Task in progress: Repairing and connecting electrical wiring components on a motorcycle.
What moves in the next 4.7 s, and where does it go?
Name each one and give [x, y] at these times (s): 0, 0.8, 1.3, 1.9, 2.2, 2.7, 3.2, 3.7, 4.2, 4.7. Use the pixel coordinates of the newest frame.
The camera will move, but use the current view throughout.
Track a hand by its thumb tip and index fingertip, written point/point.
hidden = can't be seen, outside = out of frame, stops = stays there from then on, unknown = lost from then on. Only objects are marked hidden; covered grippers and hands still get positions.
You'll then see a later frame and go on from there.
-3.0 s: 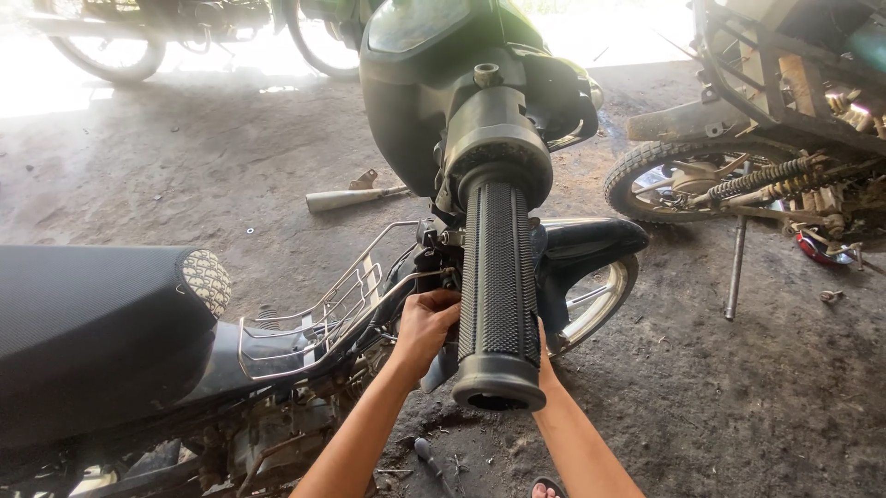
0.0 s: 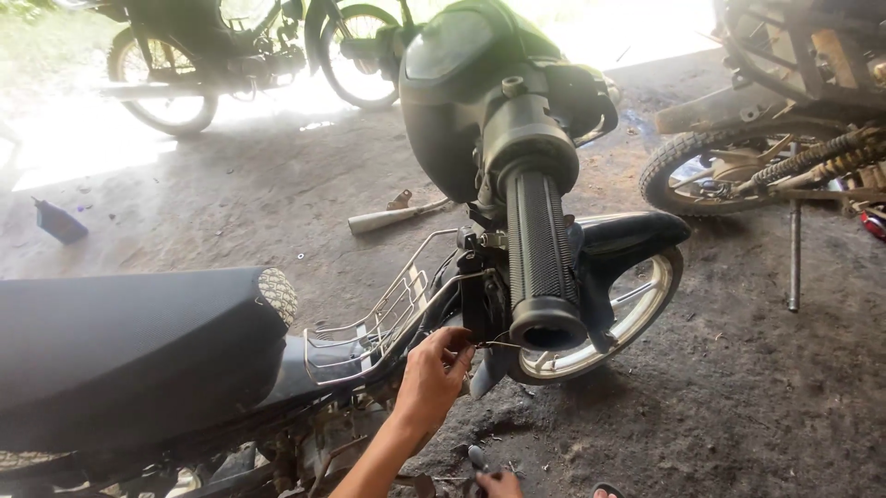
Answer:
black electrical tape roll: [493, 473] [499, 372] [505, 366] [501, 365] [497, 356] [508, 374] [505, 363] [498, 369] [533, 334] hidden
thin electrical wire: [485, 344] [484, 352] [496, 345] [501, 350] [498, 343] [500, 343] [494, 349] [492, 349] [503, 345] hidden
left hand: [471, 349]/[468, 333] [491, 363]/[494, 359] [503, 368]/[501, 343] [499, 379]/[498, 361] [493, 370]/[484, 351] [496, 382]/[490, 343] [493, 365]/[494, 350] [488, 363]/[484, 357] [490, 328]/[499, 324] [515, 320]/[492, 307]
right hand: [479, 463]/[486, 467] [509, 381]/[503, 377] [517, 380]/[506, 367] [509, 378]/[503, 370] [505, 380]/[507, 365] [524, 350]/[507, 359] [516, 367]/[513, 359] [506, 378]/[507, 372] [551, 334]/[544, 331] [552, 301]/[534, 296]

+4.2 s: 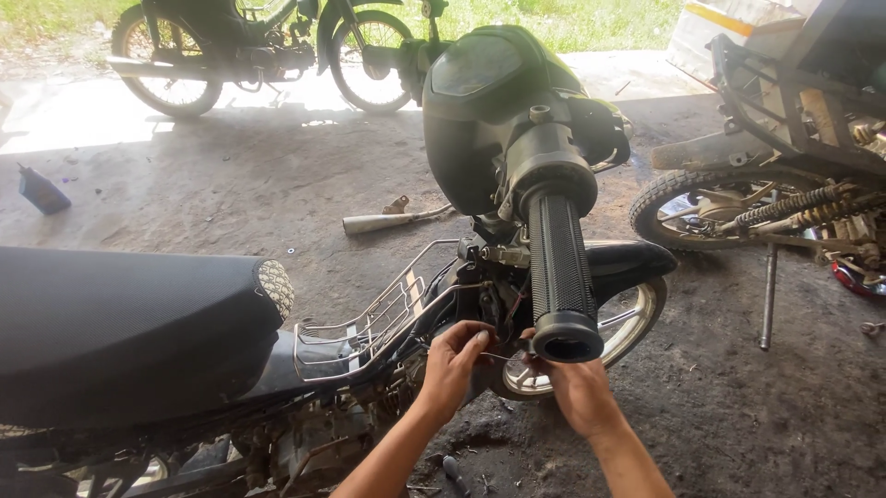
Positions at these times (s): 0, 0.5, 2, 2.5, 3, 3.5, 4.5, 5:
left hand: [485, 336]/[493, 333] [510, 330]/[488, 314] [486, 312]/[489, 307] [485, 311]/[487, 303] [494, 315]/[494, 308] [496, 319]/[498, 312] stops
right hand: [545, 348]/[538, 343] [549, 315]/[532, 308] [519, 341]/[523, 325] [516, 344]/[518, 324] [515, 352]/[515, 359] [525, 343]/[527, 341] [515, 351]/[531, 332] [511, 352]/[533, 333]

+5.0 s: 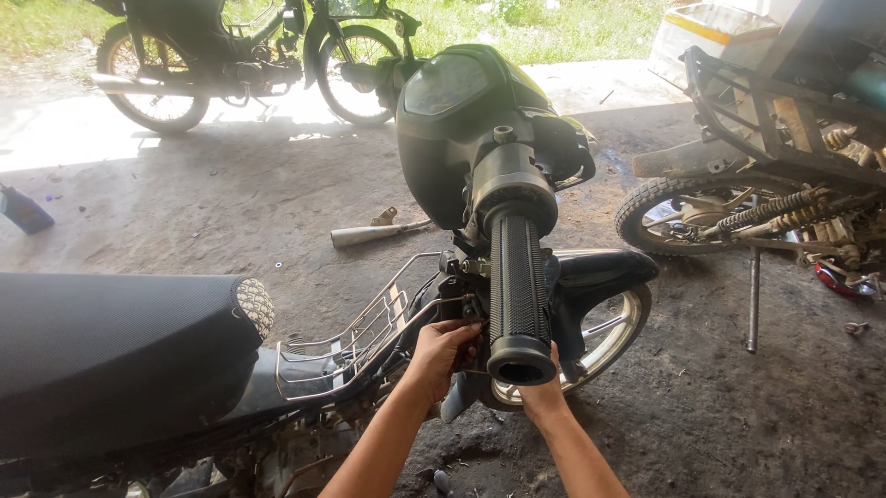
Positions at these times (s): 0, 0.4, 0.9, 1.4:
thin electrical wire: [473, 368] [474, 367] [482, 323] hidden
right hand: [498, 360]/[520, 339] [499, 360]/[512, 345] [508, 353]/[507, 337] [507, 326]/[498, 328]

